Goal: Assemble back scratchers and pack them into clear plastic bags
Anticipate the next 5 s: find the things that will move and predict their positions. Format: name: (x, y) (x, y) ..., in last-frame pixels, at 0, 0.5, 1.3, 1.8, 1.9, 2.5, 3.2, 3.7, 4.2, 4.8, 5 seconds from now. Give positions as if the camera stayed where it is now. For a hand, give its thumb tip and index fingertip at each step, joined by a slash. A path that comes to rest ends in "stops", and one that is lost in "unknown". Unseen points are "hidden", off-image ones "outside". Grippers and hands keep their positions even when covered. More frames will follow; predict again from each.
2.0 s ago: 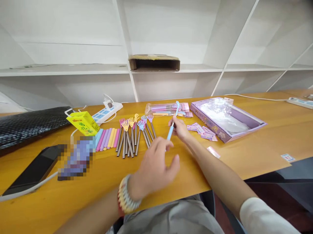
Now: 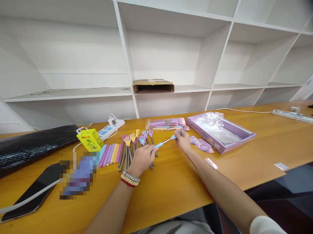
blue telescopic back scratcher: (166, 141) (171, 142) (159, 138) (158, 138) (158, 137) (154, 133) (173, 138) (176, 139) (177, 142) (175, 142) (176, 139)
clear plastic bag: hidden hidden hidden hidden (212, 121) (162, 139) (163, 145) (166, 149) (165, 148) (166, 145) (178, 158)
left hand: (157, 149)/(157, 150) (164, 154)/(164, 152) (154, 148)/(153, 148) (154, 148)/(153, 149) (154, 147)/(152, 148) (151, 145)/(149, 143) (168, 157)/(165, 146) (171, 166)/(169, 155) (170, 163)/(171, 154) (171, 163)/(174, 153) (165, 152)/(161, 141)
right hand: (175, 132)/(175, 135) (167, 146)/(167, 148) (213, 136)/(216, 135) (216, 126)/(219, 127) (217, 122)/(219, 123) (161, 149)/(162, 149) (171, 134)/(171, 141) (170, 136)/(172, 140) (170, 143)/(170, 144) (167, 142)/(168, 143) (168, 142)/(167, 140)

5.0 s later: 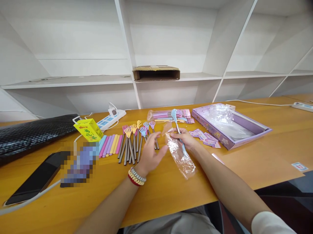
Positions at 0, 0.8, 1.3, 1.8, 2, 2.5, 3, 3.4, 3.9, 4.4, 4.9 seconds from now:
blue telescopic back scratcher: (179, 133) (175, 135) (180, 139) (179, 144) (179, 145) (176, 149) (175, 147) (175, 146) (169, 143) (169, 140) (169, 139)
clear plastic bag: (180, 153) (142, 131) (141, 129) (140, 131) (139, 130) (144, 129) (146, 129) (145, 130) (139, 129) stops
left hand: (166, 147)/(162, 134) (130, 127)/(128, 124) (129, 127)/(128, 124) (129, 126)/(128, 126) (132, 127)/(131, 127) (150, 135)/(149, 128) (154, 137)/(155, 134) (158, 138)/(158, 136) (148, 132)/(149, 133) stops
right hand: (171, 136)/(168, 133) (173, 131)/(172, 135) (174, 135)/(174, 140) (172, 140)/(168, 135) (172, 141)/(167, 141) (168, 145)/(162, 141) (166, 142)/(164, 133) (167, 140)/(165, 132) (166, 143)/(167, 142) (167, 140)/(169, 141) (167, 140)/(169, 141)

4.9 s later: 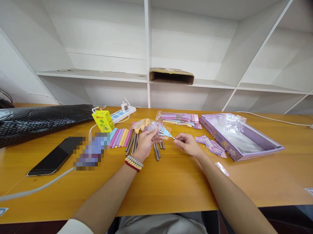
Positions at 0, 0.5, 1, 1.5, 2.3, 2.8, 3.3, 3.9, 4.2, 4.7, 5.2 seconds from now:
blue telescopic back scratcher: (176, 140) (174, 142) (172, 142) (162, 136) (157, 132) (158, 138) (157, 134) (158, 138) (158, 136) (159, 131) (155, 129)
clear plastic bag: (149, 126) (152, 128) (152, 129) (142, 125) (147, 123) (152, 133) (152, 131) (158, 138) (159, 137) (159, 131) (156, 131)
left hand: (158, 130)/(159, 132) (165, 136)/(165, 136) (162, 133)/(164, 135) (151, 126)/(151, 127) (165, 138)/(165, 138) (155, 129)/(154, 130) (157, 129)/(156, 130) (163, 136)/(162, 138) (164, 137)/(162, 139) (167, 140)/(165, 137) (162, 136)/(160, 131)
right hand: (174, 141)/(176, 142) (172, 143)/(173, 138) (172, 142)/(171, 139) (172, 144)/(172, 144) (169, 145)/(171, 150) (171, 148)/(169, 146) (171, 149)/(169, 141) (167, 160)/(165, 140) (166, 158)/(163, 143) (166, 154)/(165, 140) (171, 153)/(167, 134)

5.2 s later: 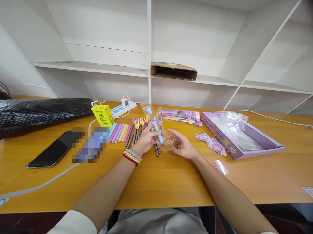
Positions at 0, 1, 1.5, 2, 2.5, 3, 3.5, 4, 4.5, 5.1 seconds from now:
blue telescopic back scratcher: (155, 125) (160, 123) (160, 123) (160, 122) (169, 119) (169, 122) (173, 124) (173, 123) (174, 128) (174, 127)
clear plastic bag: (156, 127) (157, 118) (158, 119) (158, 117) (168, 114) (169, 117) (173, 120) (173, 120) (174, 125) (174, 125)
left hand: (162, 132)/(160, 127) (170, 136)/(168, 129) (171, 142)/(168, 133) (172, 141)/(169, 133) (173, 143)/(172, 136) (172, 141)/(168, 138) (171, 142)/(167, 140) (171, 141)/(168, 140) (170, 142)/(167, 142) (169, 141)/(166, 142)
right hand: (171, 150)/(168, 130) (169, 140)/(171, 143) (171, 138)/(173, 143) (172, 138)/(174, 136) (171, 139)/(174, 143) (170, 140)/(173, 144) (170, 142)/(174, 150) (170, 143)/(175, 150) (169, 144)/(169, 149) (169, 144)/(174, 152)

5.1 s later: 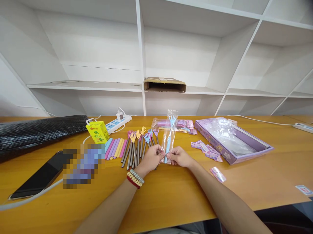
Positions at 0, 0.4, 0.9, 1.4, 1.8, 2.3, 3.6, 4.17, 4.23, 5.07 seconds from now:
blue telescopic back scratcher: (170, 138) (169, 139) (172, 146) (173, 160) (177, 162) (176, 165) (171, 157) (172, 157) (172, 158) (176, 153)
clear plastic bag: (170, 136) (169, 137) (171, 145) (173, 158) (176, 160) (176, 167) (169, 163) (170, 159) (170, 162) (176, 153)
small purple label card: (196, 145) (196, 145) (196, 145) (196, 145) hidden hidden (197, 144) (190, 143) (189, 144) (199, 135)
left hand: (166, 153)/(163, 154) (165, 153)/(162, 154) (171, 158)/(167, 158) (176, 172)/(176, 165) (178, 173)/(177, 167) (182, 181)/(187, 178) (171, 164)/(163, 162) (170, 164)/(164, 167) (171, 164)/(165, 167) (172, 162)/(168, 162)
right hand: (166, 156)/(171, 163) (166, 156)/(172, 163) (170, 160)/(173, 167) (175, 177)/(181, 179) (181, 143)/(178, 139) (181, 134)/(181, 137) (195, 146)/(197, 142) (190, 145)/(192, 146) (187, 146)/(189, 147) (197, 136)/(201, 139)

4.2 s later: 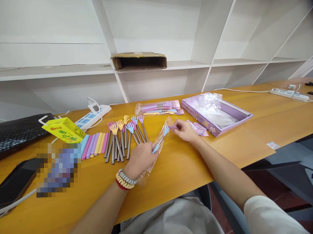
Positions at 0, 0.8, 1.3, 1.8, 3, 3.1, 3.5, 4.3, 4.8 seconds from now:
blue telescopic back scratcher: (159, 143) (161, 138) (160, 139) (160, 139) (161, 142) (161, 143) (162, 147) (160, 150) (162, 151)
clear plastic bag: (156, 148) (161, 139) (160, 139) (161, 140) (161, 141) (161, 143) (164, 148) (160, 152) (161, 152)
small purple label card: (174, 127) (183, 115) (185, 116) hidden (181, 124) (180, 126) hidden hidden hidden
left hand: (158, 150)/(152, 153) (159, 148)/(154, 149) (156, 147)/(151, 149) (157, 148)/(152, 149) (157, 149)/(152, 151) (158, 150)/(153, 151) (160, 153)/(156, 147) (140, 162)/(143, 164) (134, 164)/(145, 163)
right hand: (173, 129)/(175, 130) (182, 117)/(187, 119) (184, 117)/(187, 113) unknown

